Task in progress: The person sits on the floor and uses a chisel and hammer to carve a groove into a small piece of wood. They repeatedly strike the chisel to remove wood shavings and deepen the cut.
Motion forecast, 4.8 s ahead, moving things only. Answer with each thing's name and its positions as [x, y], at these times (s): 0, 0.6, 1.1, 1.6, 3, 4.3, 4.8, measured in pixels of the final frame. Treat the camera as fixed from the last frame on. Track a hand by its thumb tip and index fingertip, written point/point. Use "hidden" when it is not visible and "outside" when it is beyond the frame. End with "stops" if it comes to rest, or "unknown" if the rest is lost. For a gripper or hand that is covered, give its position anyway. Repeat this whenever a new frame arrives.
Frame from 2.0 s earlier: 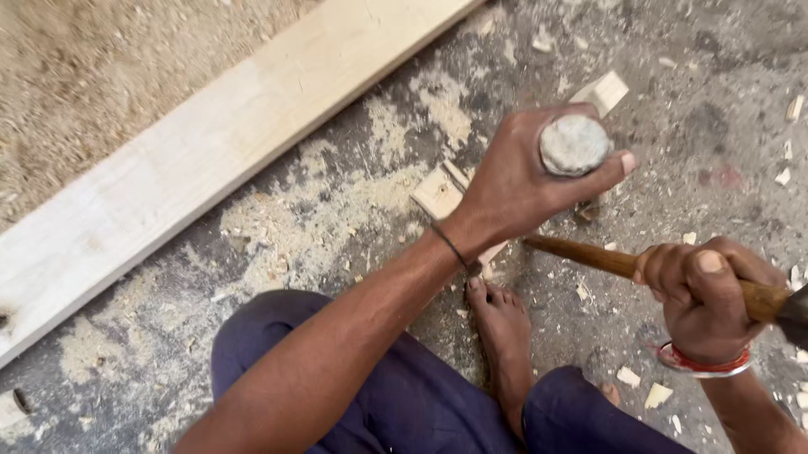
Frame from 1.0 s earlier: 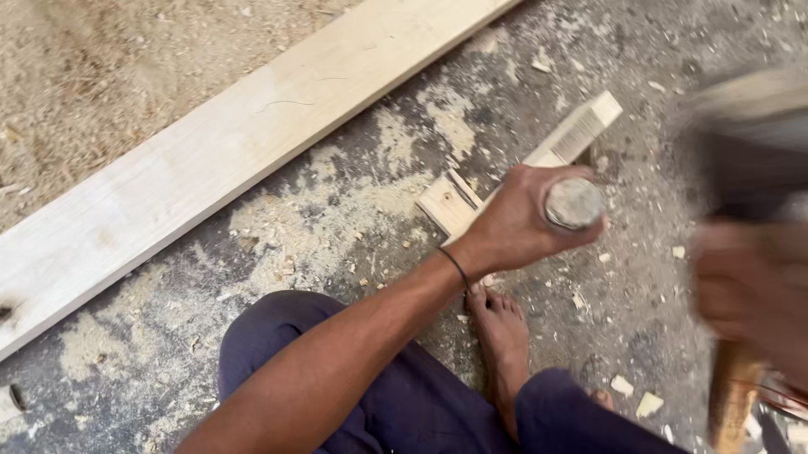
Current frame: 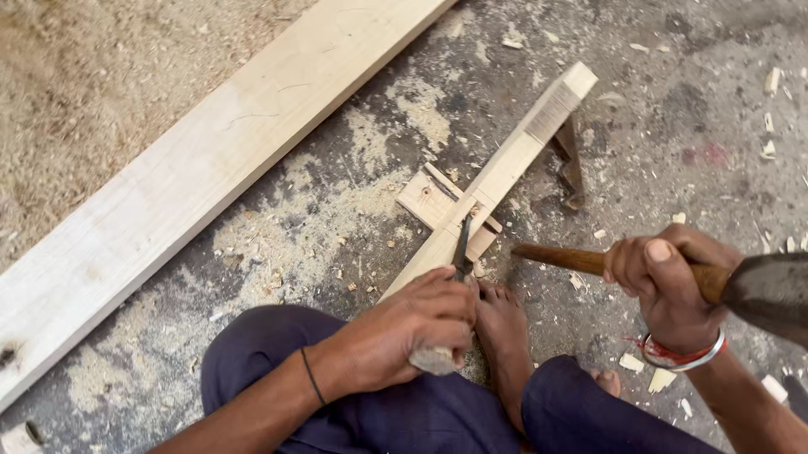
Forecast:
chisel with round wooden handle: [448, 309] [522, 144] [584, 198] [576, 192] [543, 255] [564, 180] [546, 171]
iron-headed hammer with wooden handle: [707, 281] [719, 269] [746, 283] [764, 356] [703, 288] [732, 277] [681, 208]
left hand: [482, 355]/[483, 335] [573, 169]/[555, 160] [595, 242]/[612, 182] [586, 228]/[599, 169] [619, 320]/[596, 207] [597, 198]/[591, 169] [581, 195]/[575, 169]
right hand: [649, 250]/[646, 284] [669, 250]/[661, 280] [473, 278]/[479, 276] [460, 270]/[465, 282] [653, 254]/[651, 287] [529, 264]/[526, 270] [605, 240]/[589, 225]

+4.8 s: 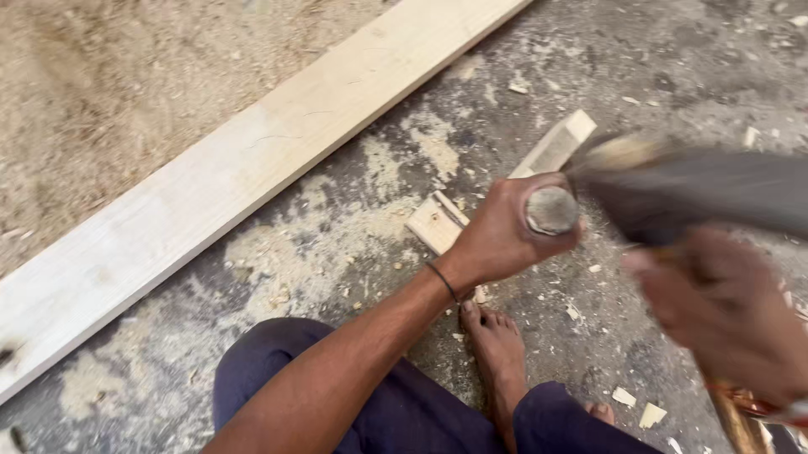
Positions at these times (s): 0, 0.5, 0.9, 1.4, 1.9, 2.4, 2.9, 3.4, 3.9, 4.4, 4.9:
chisel with round wooden handle: [549, 211] [535, 245] [577, 205] [552, 199] [515, 194] [580, 235] [550, 231] [529, 234] [528, 279] [566, 155] [530, 174]
iron-headed hammer with wooden handle: [672, 252] [641, 282] [720, 302] [700, 324] [706, 322] [678, 313] [651, 266] [621, 264] [707, 302] [696, 314] [698, 319]
left hand: [582, 234]/[576, 210] [570, 269]/[575, 228] [597, 242]/[595, 212] [603, 225]/[586, 212] [567, 209]/[539, 213] [592, 278]/[603, 224] [586, 255]/[595, 201] [574, 255]/[578, 214] [568, 285]/[552, 275] [626, 192]/[595, 176] [581, 188]/[557, 196]
right hand: [602, 278]/[586, 264] [595, 301]/[590, 275] [663, 287]/[665, 306] [659, 296]/[657, 323] [668, 298]/[660, 322] [539, 298]/[538, 293] [598, 273]/[581, 262] [542, 285]/[556, 298] [660, 278]/[651, 311] [653, 284]/[647, 317] [655, 294]/[655, 332]

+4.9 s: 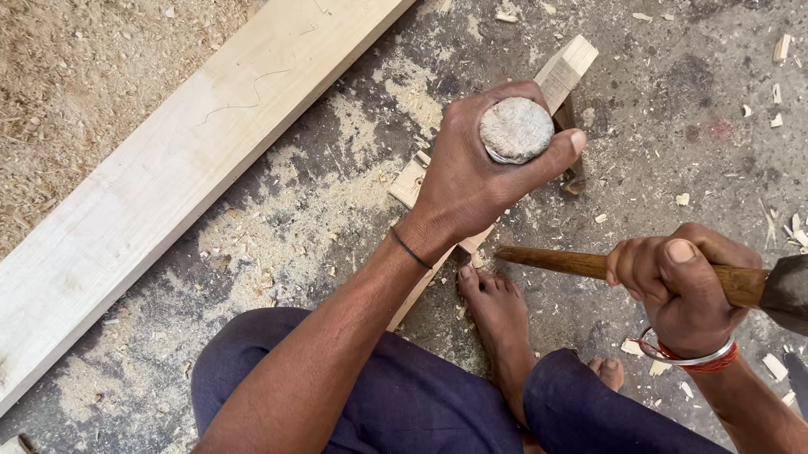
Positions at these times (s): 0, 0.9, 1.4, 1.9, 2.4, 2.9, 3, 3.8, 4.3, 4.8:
chisel with round wooden handle: [515, 131] [563, 182] [533, 199] [548, 187] [470, 305] [526, 128] [525, 144] [589, 176] [587, 171] [577, 175]
iron-headed hammer with wooden handle: [720, 282] [675, 203] [642, 226] [692, 212] [705, 276] [723, 273] [723, 272] [714, 273] [693, 209] [758, 279]
left hand: [577, 143]/[550, 154] [602, 213]/[601, 162] [592, 219]/[591, 165] [582, 208]/[575, 170] [504, 342]/[515, 319] [605, 156]/[574, 149] [595, 165]/[567, 160] [619, 212]/[610, 183] [605, 209]/[615, 165] [602, 216]/[598, 169]
right hand: [670, 257]/[669, 297] [644, 240]/[626, 212] [580, 251]/[565, 229] [546, 257]/[551, 258] [652, 237]/[649, 269] [676, 235]/[666, 268] [680, 236]/[668, 268] [625, 233]/[604, 239] [477, 273]/[483, 272] [467, 259]/[480, 263]

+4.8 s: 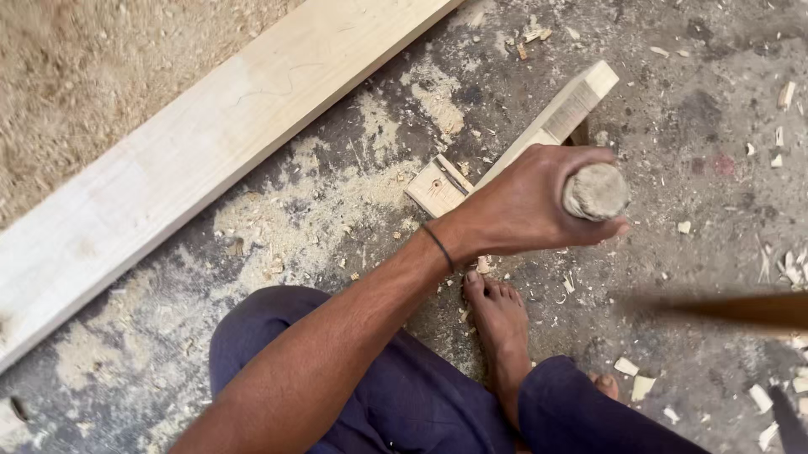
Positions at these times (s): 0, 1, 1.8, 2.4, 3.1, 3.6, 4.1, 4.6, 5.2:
chisel with round wooden handle: [595, 193] [597, 132] [578, 158] [600, 177] [583, 187] [584, 197] [569, 197] [593, 179] [529, 160]
iron-headed hammer with wooden handle: [757, 310] [732, 296] [733, 307] [734, 311] [673, 237] [732, 234] [768, 291] [714, 283] [710, 298]
left hand: [615, 234]/[615, 189] [650, 174]/[625, 151] [626, 182]/[611, 168] [638, 204]/[628, 172] [626, 224]/[632, 175] [604, 237]/[609, 194] [596, 232]/[588, 209] [644, 223]/[620, 197] [588, 181]/[558, 186]
right hand: [475, 266]/[486, 272] [689, 255]/[676, 293] [695, 265]/[677, 301] [689, 273]/[673, 304] [483, 287]/[488, 280] [539, 264]/[530, 250] [473, 274]/[478, 277] [665, 261]/[661, 287] [663, 265]/[654, 294]

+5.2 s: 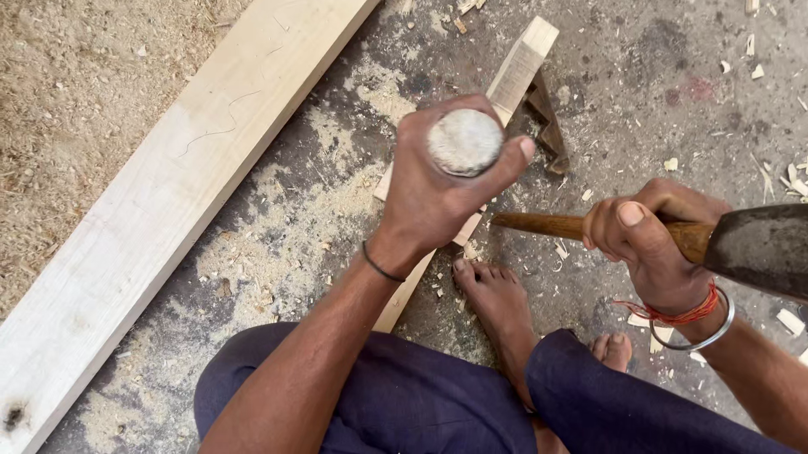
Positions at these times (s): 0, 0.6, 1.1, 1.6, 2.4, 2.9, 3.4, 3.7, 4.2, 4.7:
chisel with round wooden handle: [463, 143] [507, 143] [564, 136] [553, 173] [524, 192] [523, 271] [444, 134] [487, 139] [532, 130] [520, 174]
iron-headed hammer with wooden handle: [688, 241] [696, 237] [767, 205] [779, 174] [685, 202] [723, 253] [719, 246] [712, 239] [774, 210] [745, 199]
left hand: [525, 151]/[501, 162] [562, 158]/[544, 158] [592, 165]/[584, 133] [582, 200]/[576, 177] [552, 222]/[547, 196] [546, 290]/[543, 264] [509, 153]/[488, 158] [537, 158]/[516, 156] [567, 156]/[557, 124] [548, 193]/[541, 169]
right hand: [632, 217]/[633, 248] [462, 266]/[471, 265] [471, 270]/[479, 266] [472, 281]/[473, 264] [617, 221]/[630, 238] [660, 225]/[654, 255] [668, 216]/[660, 248] [658, 219]/[653, 251] [461, 273]/[456, 256] [626, 204]/[629, 190]

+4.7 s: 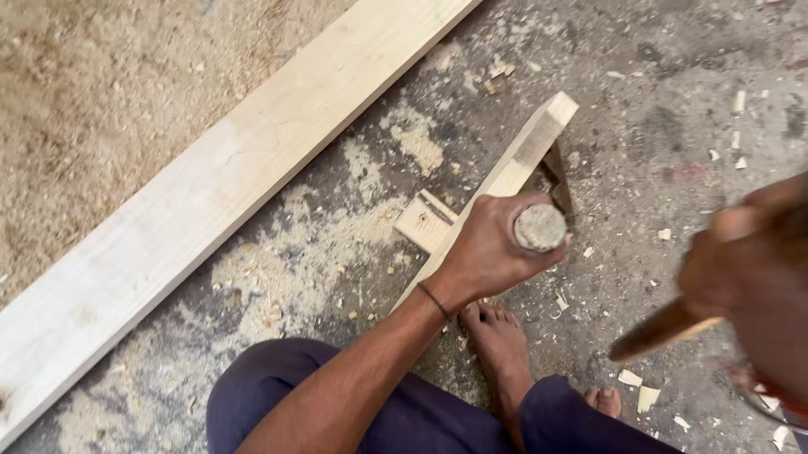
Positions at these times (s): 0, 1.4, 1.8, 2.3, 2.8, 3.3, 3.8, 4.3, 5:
chisel with round wooden handle: [539, 228] [545, 206] [526, 209] [553, 133] [562, 93] [548, 178] [549, 172] [561, 114] [568, 90]
iron-headed hammer with wooden handle: [739, 277] [728, 301] [612, 243] [714, 328] [708, 306] [716, 312] [736, 252] [702, 281] [728, 319]
left hand: [564, 250]/[558, 227] [577, 231]/[565, 218] [558, 242]/[559, 199] [565, 147]/[553, 153] [584, 132]/[568, 129] [579, 193]/[569, 169] [574, 199]/[569, 171] [580, 149]/[560, 158] [601, 119]/[584, 104]
right hand: [633, 269]/[635, 256] [648, 284]/[650, 304] [584, 258]/[602, 276] [669, 277]/[668, 310] [659, 275]/[658, 306] [660, 284]/[659, 317] [461, 296]/[470, 297] [651, 271]/[652, 290] [679, 284]/[672, 311]

